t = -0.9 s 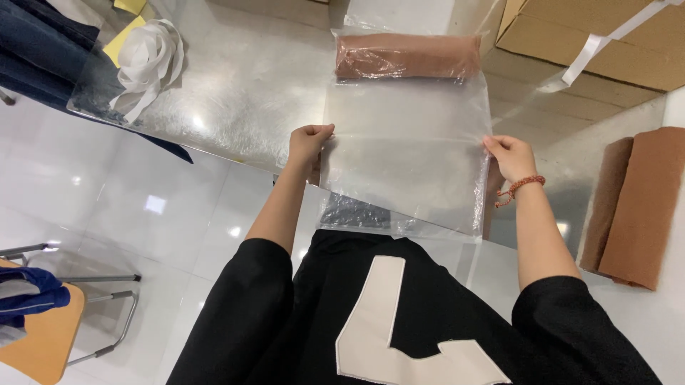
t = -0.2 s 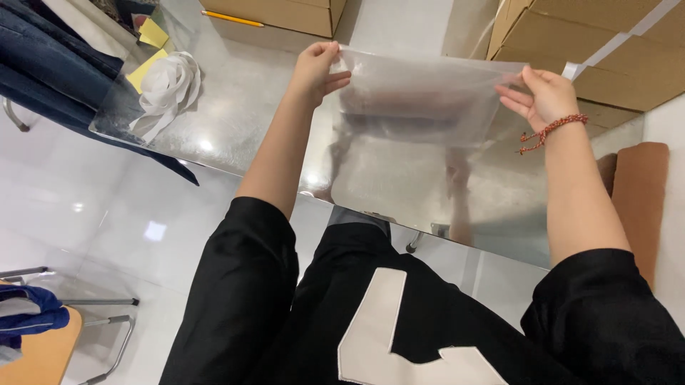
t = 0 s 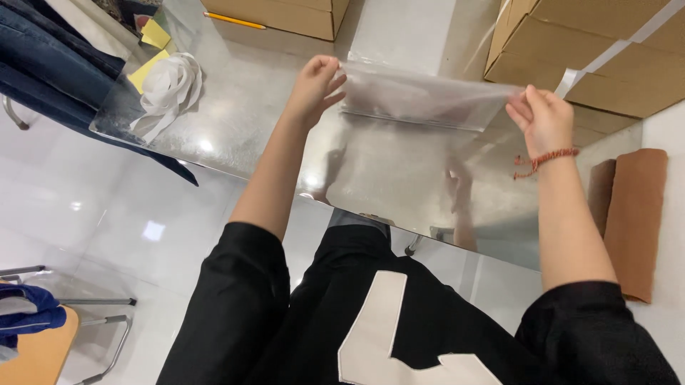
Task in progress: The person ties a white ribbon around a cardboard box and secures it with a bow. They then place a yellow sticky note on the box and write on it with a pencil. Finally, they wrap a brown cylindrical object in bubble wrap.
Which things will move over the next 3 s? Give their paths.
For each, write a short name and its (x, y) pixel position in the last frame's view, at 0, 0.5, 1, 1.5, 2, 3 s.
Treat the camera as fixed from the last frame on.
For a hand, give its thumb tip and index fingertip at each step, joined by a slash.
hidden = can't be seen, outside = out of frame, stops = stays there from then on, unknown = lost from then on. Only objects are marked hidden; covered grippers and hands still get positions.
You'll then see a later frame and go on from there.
brown roll in clear plastic bag: (415, 104) (405, 143) (406, 151) (404, 165) (401, 167) (507, 158)
left hand: (335, 62)/(333, 72) (334, 170)/(330, 177) (329, 181)/(323, 188) (327, 185)/(316, 196) (326, 177)/(319, 186) (329, 161)/(320, 141)
right hand: (528, 90)/(522, 98) (479, 189)/(481, 194) (474, 209)/(475, 209) (468, 146)/(476, 143) (411, 148)/(433, 144) (511, 169)/(539, 144)

